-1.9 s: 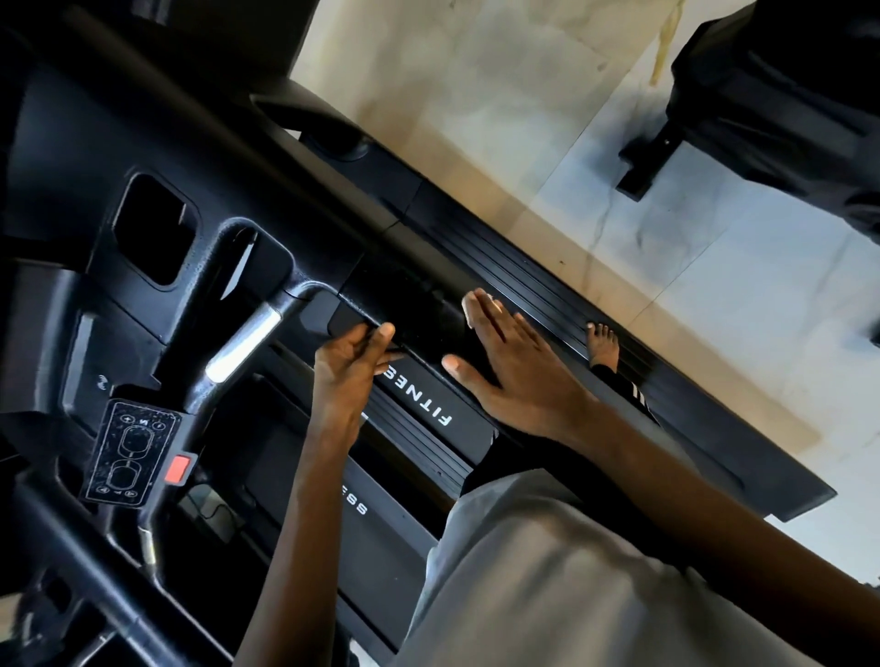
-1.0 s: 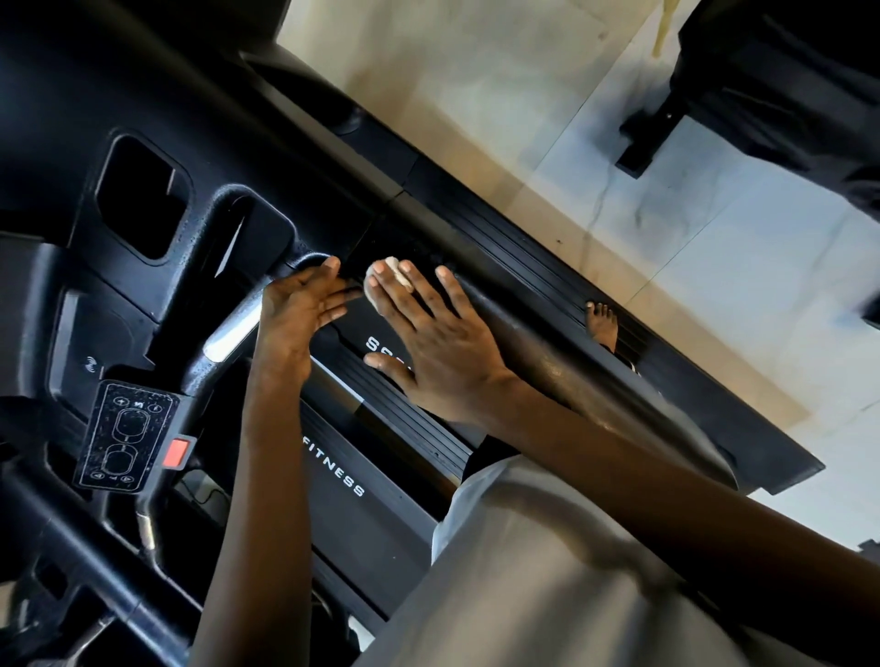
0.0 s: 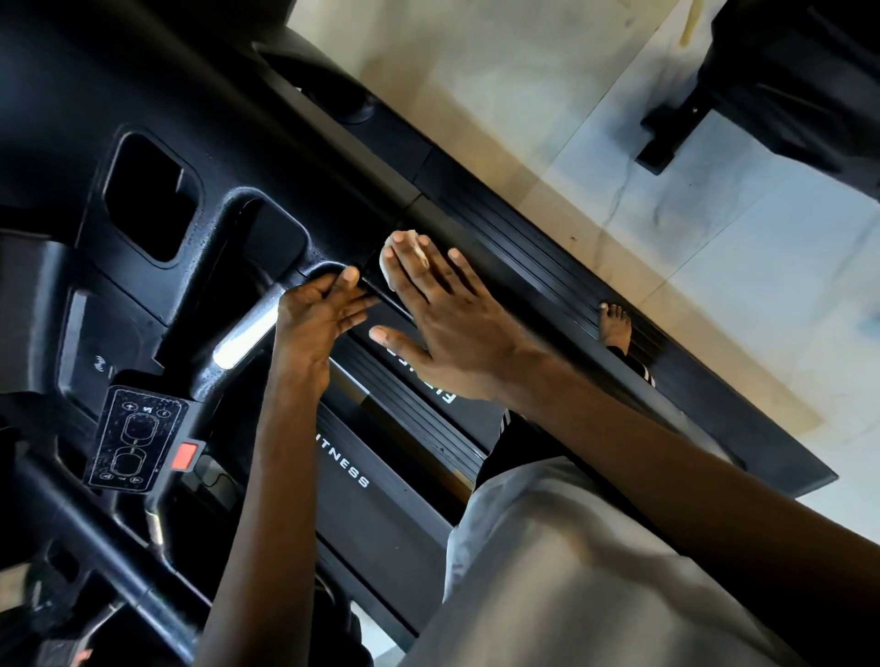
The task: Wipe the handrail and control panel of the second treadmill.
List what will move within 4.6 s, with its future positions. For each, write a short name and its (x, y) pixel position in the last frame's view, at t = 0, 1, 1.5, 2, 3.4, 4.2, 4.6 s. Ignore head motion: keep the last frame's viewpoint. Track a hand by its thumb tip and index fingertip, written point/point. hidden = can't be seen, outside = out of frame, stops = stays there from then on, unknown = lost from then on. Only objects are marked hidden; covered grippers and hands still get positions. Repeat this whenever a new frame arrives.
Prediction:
small white cleaning wipe: (408, 253) (428, 213) (447, 234) (402, 246) (616, 497) (618, 507) (614, 532)
left hand: (355, 269)/(366, 279) (360, 265)/(370, 277) (364, 281)/(351, 242) (341, 291)/(323, 245) (431, 343)/(452, 308) (478, 387)/(515, 356) (503, 409)/(560, 395)
right hand: (385, 330)/(397, 252) (415, 232)/(432, 202) (433, 260)/(446, 222) (376, 313)/(398, 234) (554, 492)/(627, 485) (558, 493)/(624, 491) (570, 499)/(624, 515)

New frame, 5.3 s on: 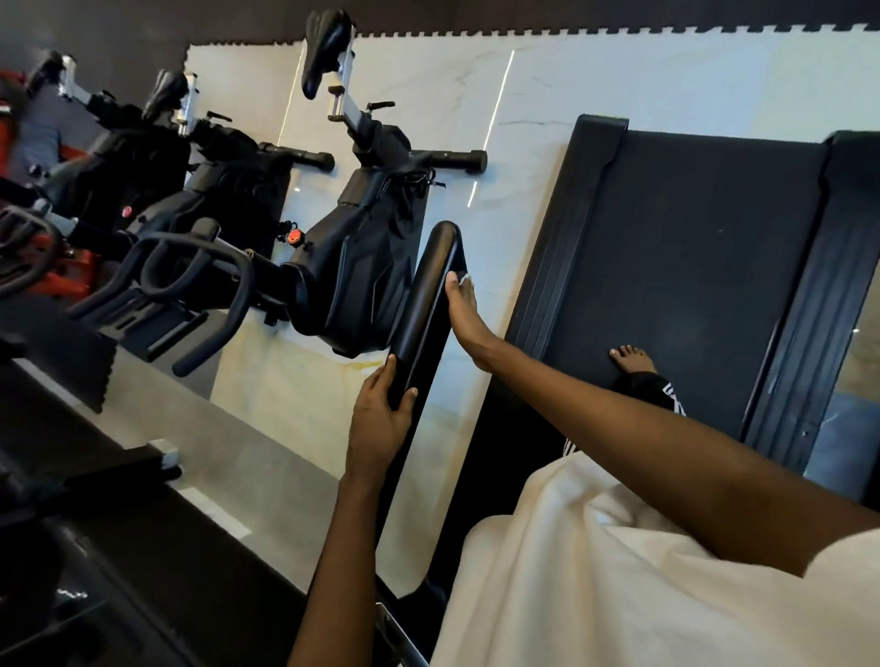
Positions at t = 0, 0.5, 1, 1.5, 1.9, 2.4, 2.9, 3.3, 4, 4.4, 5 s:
small white cleaning wipe: (463, 279) (458, 287) (442, 341) (428, 378) (407, 424) (402, 435) (408, 429) (416, 407) (398, 449) (402, 447) hidden
left hand: (411, 390)/(390, 359) (404, 413)/(387, 380) (385, 477)/(365, 447) (380, 494)/(357, 464) (382, 568)/(346, 559) (412, 609)/(369, 609) (413, 611)/(361, 619) (412, 609)/(361, 616) (426, 656)/(396, 666) stops
right hand: (444, 277)/(466, 279) (449, 291)/(457, 284) (408, 337)/(434, 340) (415, 394)/(425, 385) (403, 426)/(417, 431) (433, 416)/(403, 440) (441, 402)/(413, 425) (452, 380)/(417, 411) (424, 400)/(401, 441) (391, 412)/(399, 434) (409, 455)/(407, 460)

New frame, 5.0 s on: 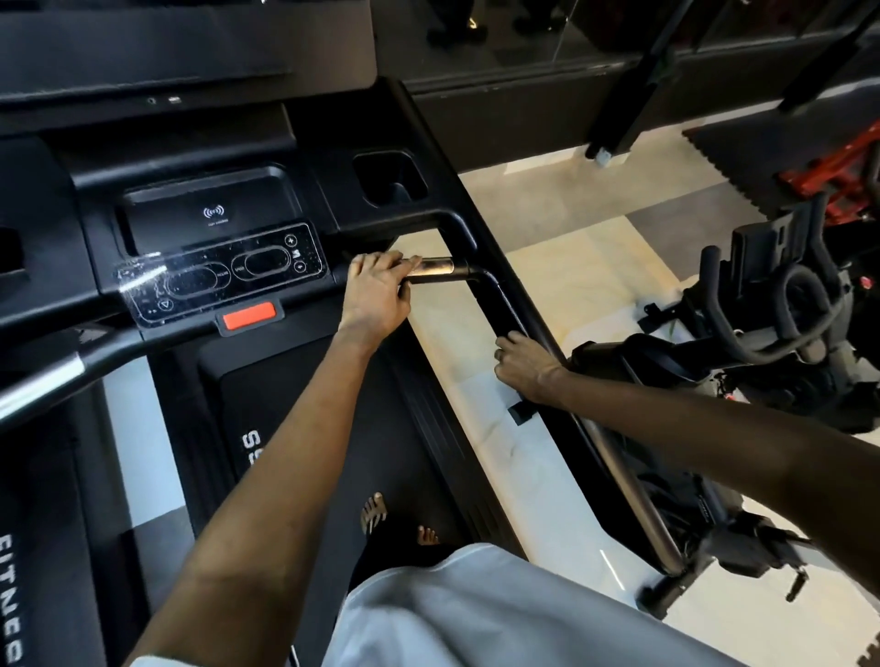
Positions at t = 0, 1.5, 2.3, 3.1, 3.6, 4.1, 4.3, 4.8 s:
small white cleaning wipe: hidden (497, 295) (464, 256) (479, 217) (454, 209) (443, 198) (466, 207) (439, 184)
left hand: (404, 282)/(413, 254) (399, 288)/(411, 253) (389, 279)/(389, 249) (416, 268)/(398, 257) (383, 227)/(372, 192) (394, 221)/(385, 198) (394, 220)/(384, 198) (395, 217)/(364, 179)
right hand: (519, 368)/(515, 362) (510, 318)/(502, 290) (465, 261)/(459, 250) (481, 221)/(474, 211) (459, 216)/(450, 209) (442, 202)/(436, 197) (464, 209)/(458, 204) (436, 209)/(437, 181)

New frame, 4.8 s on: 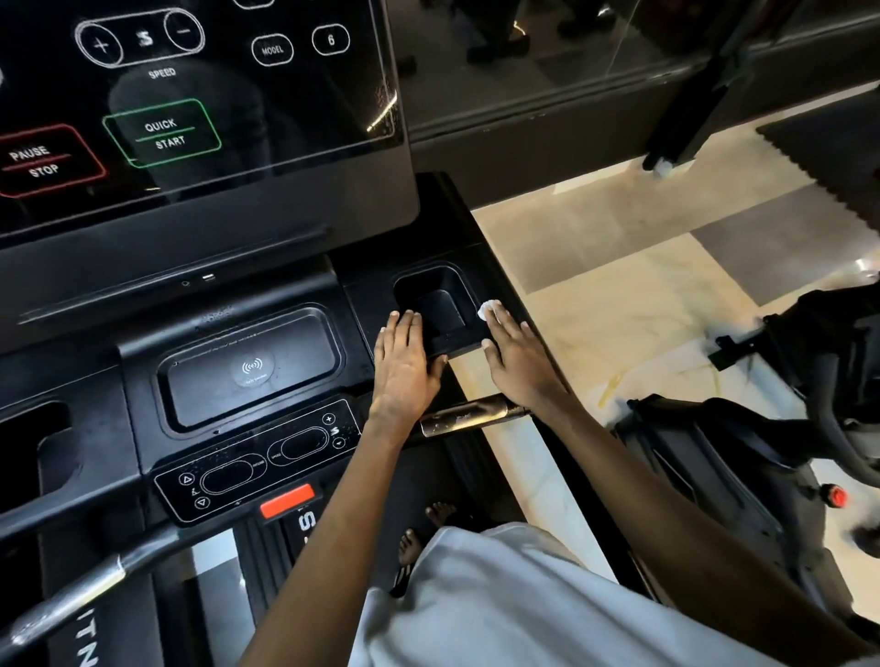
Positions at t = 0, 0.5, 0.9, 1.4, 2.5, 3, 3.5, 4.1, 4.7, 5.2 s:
small white cleaning wipe: (490, 309) (477, 325) (453, 335) (455, 335) (387, 314) hidden hidden (449, 324) (421, 338) (423, 334)
left hand: (441, 353)/(407, 311) (435, 357)/(386, 312) (400, 364)/(389, 349) (350, 378)/(339, 384) (354, 386)/(337, 377) (388, 365)/(362, 335) (424, 364)/(407, 326) (424, 361)/(392, 322) (370, 365)/(356, 349) (387, 393)/(364, 384)
right hand: (487, 339)/(487, 304) (484, 329)/(469, 323) (459, 341)/(449, 334) (458, 343)/(449, 337) (393, 314)/(383, 312) (424, 317)/(422, 325) (431, 306)/(421, 309) (462, 319)/(449, 322) (424, 354)/(421, 338) (428, 343)/(422, 339)

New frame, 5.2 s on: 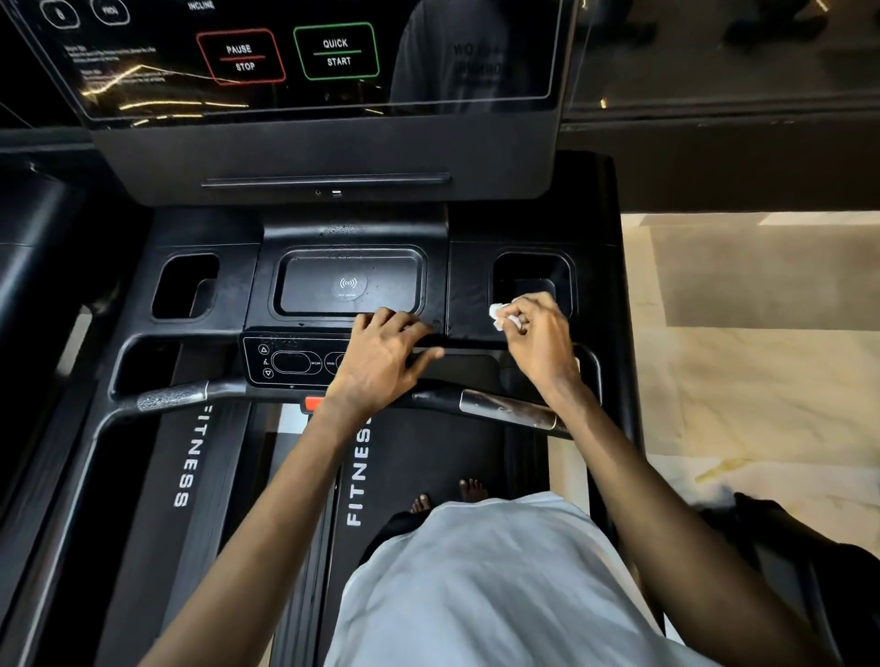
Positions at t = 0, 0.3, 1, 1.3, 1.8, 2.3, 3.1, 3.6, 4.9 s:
small white cleaning wipe: (503, 315) (527, 329) (584, 416) (544, 419) (503, 410) (452, 399) (429, 399) (376, 395) (323, 372)
left hand: (442, 354)/(428, 338) (456, 399)/(446, 375) (460, 412)/(474, 373) (435, 406)/(447, 368) (410, 390)/(417, 340) (401, 378)/(404, 324) (368, 375)/(372, 320) (341, 370)/(340, 319) (277, 372)/(263, 319)
right hand: (504, 325)/(501, 319) (536, 336)/(525, 321) (581, 424)/(582, 420) (546, 426)/(549, 422) (495, 418)/(502, 404) (451, 417)/(453, 400) (427, 409)/(435, 396) (382, 397)/(385, 385) (333, 391)/(325, 368)

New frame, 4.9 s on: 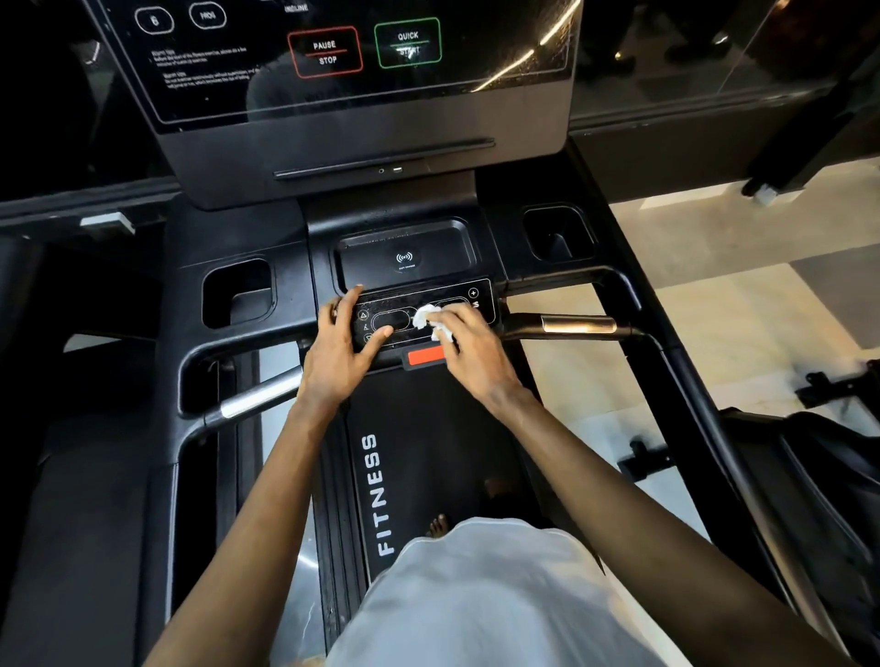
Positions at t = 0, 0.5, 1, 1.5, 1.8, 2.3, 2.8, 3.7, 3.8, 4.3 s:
small white cleaning wipe: (429, 319) (442, 307) (450, 313) (422, 318) (429, 313) (403, 321) (382, 302) (432, 286) (466, 291) (437, 333)
left hand: (389, 327)/(360, 287) (368, 365)/(342, 350) (368, 368)/(342, 348) (350, 373)/(338, 344) (344, 373)/(337, 343) (341, 374)/(337, 343) (320, 381)/(311, 349) stops
right hand: (443, 333)/(430, 316) (457, 325)/(445, 302) (425, 358)/(444, 311) (413, 353)/(428, 310) (407, 347)/(426, 309) (386, 360)/(414, 315) (349, 342)/(382, 296) (404, 318)/(442, 283) (429, 314)/(471, 287) (429, 345)/(430, 335)

